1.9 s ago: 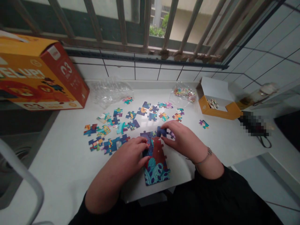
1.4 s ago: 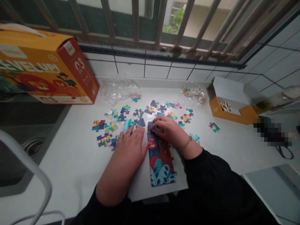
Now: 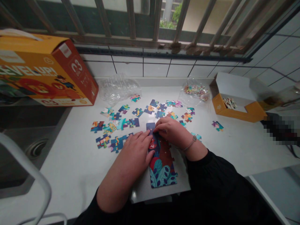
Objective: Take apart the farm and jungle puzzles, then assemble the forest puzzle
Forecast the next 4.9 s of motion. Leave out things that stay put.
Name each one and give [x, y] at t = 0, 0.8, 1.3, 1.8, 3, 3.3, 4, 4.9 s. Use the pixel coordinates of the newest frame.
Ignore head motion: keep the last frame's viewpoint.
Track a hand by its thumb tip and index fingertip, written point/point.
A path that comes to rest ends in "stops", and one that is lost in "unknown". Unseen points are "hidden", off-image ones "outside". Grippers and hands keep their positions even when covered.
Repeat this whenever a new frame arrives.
navy puzzle piece with green leaves: [134, 122] [134, 122] [134, 122] [134, 122] [140, 122] [140, 122] [148, 127] [160, 126]
left hand: [151, 151]/[153, 137] [152, 152]/[154, 140] [151, 152]/[154, 141] [152, 153]/[154, 141] [144, 144]/[141, 132] [145, 145]/[144, 134] [151, 148]/[152, 139] [154, 156]/[158, 145]
right hand: [159, 130]/[153, 134] [174, 118]/[168, 119] [174, 117]/[169, 119] [168, 121]/[164, 119] [148, 129]/[147, 122] [148, 131]/[144, 121] [149, 128]/[145, 126] [162, 125]/[159, 123]

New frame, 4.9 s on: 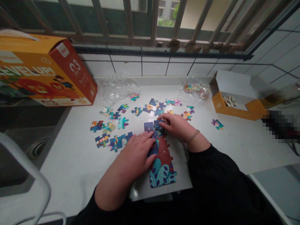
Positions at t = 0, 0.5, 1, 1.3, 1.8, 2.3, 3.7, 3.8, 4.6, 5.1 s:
partly assembled forest puzzle: [160, 155] [160, 155] [160, 155] [157, 143] [156, 142] [150, 139] [149, 145] stops
dark blue corner puzzle piece: [149, 126] [149, 126] [149, 126] [148, 127] [148, 125] [142, 123] [139, 121] stops
navy puzzle piece with green leaves: [159, 125] [158, 125] [157, 126] [157, 126] [157, 125] [150, 122] [148, 120] stops
teal and blue puzzle piece: [159, 112] [159, 112] [159, 112] [159, 112] [160, 114] [165, 116] [160, 119] stops
left hand: [153, 155]/[157, 144] [153, 156]/[157, 144] [155, 155]/[158, 145] [173, 182]/[177, 157] [167, 185]/[173, 157] [160, 177]/[166, 153] [148, 154]/[149, 140] stops
right hand: [161, 124]/[158, 122] [160, 127]/[157, 122] [163, 121]/[160, 119] [169, 114]/[167, 114] [162, 118]/[162, 115] [167, 121]/[166, 113] [163, 124]/[159, 116] [161, 123]/[158, 117] [161, 123]/[155, 115] [164, 123]/[157, 115]

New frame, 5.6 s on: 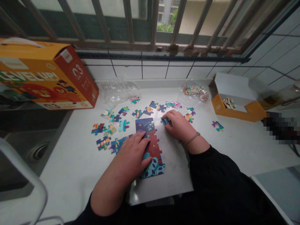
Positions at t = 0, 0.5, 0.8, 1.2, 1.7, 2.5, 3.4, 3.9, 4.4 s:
left hand: [148, 157]/[151, 142] [118, 136]/[123, 131] [108, 135]/[111, 132] [125, 148]/[124, 136] [123, 147]/[125, 138] [136, 141]/[137, 138] unknown
right hand: [169, 124]/[162, 120] [171, 120]/[166, 118] [173, 118]/[168, 117] [172, 119]/[168, 118] [173, 119]/[169, 118] [210, 114]/[205, 113] [190, 119]/[191, 120] unknown

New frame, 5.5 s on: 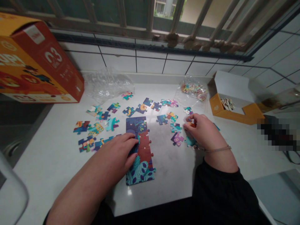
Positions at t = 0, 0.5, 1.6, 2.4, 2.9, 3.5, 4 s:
orange and brown puzzle piece: [191, 123] [165, 143] [158, 150] [158, 154] stops
left hand: [133, 153]/[138, 145] [133, 153]/[138, 148] [135, 154]/[139, 147] [135, 154]/[139, 148] [135, 155]/[138, 149] [121, 143]/[123, 132] [109, 147]/[112, 137]
right hand: [186, 124]/[187, 121] [162, 147]/[161, 141] [156, 157]/[154, 152] [162, 140]/[158, 140] [158, 153]/[155, 152] [160, 135]/[164, 140] [169, 118]/[170, 121]

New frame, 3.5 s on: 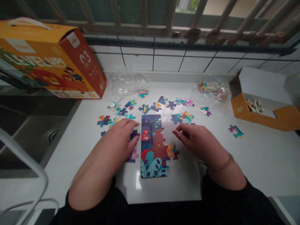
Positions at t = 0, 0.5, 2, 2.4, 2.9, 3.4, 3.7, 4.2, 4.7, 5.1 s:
blue puzzle piece with round orange patch: [157, 106] [157, 106] [157, 106] [157, 106] [157, 106] [168, 114] [166, 120] [164, 116] [165, 116] [166, 120]
dark blue puzzle piece with orange tip: [171, 105] [171, 105] [168, 111] [168, 109] [167, 108] stops
left hand: [137, 137]/[139, 127] [125, 140]/[128, 131] [128, 141]/[130, 135] [128, 141]/[129, 136] [129, 142]/[129, 134] [129, 140]/[129, 135] [137, 139]/[138, 133] [149, 151]/[154, 141] stops
right hand: [175, 133]/[179, 138] [185, 116]/[185, 119] [165, 113]/[170, 103] [168, 111]/[165, 105] [154, 109]/[156, 103] [167, 113]/[167, 107] [164, 119]/[163, 113] [162, 114]/[162, 111] [168, 116]/[163, 109] [165, 118]/[157, 118]

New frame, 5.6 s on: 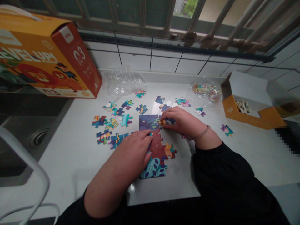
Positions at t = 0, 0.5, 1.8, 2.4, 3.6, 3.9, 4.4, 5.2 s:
dark blue puzzle piece with orange tip: [165, 108] [165, 108] [170, 115] [166, 129] stops
right hand: [164, 127]/[160, 123] [163, 124]/[159, 123] [170, 119]/[170, 112] [168, 133]/[163, 124] [164, 125]/[165, 125] [164, 125]/[164, 125] [164, 126]/[163, 127] [166, 134]/[161, 127]

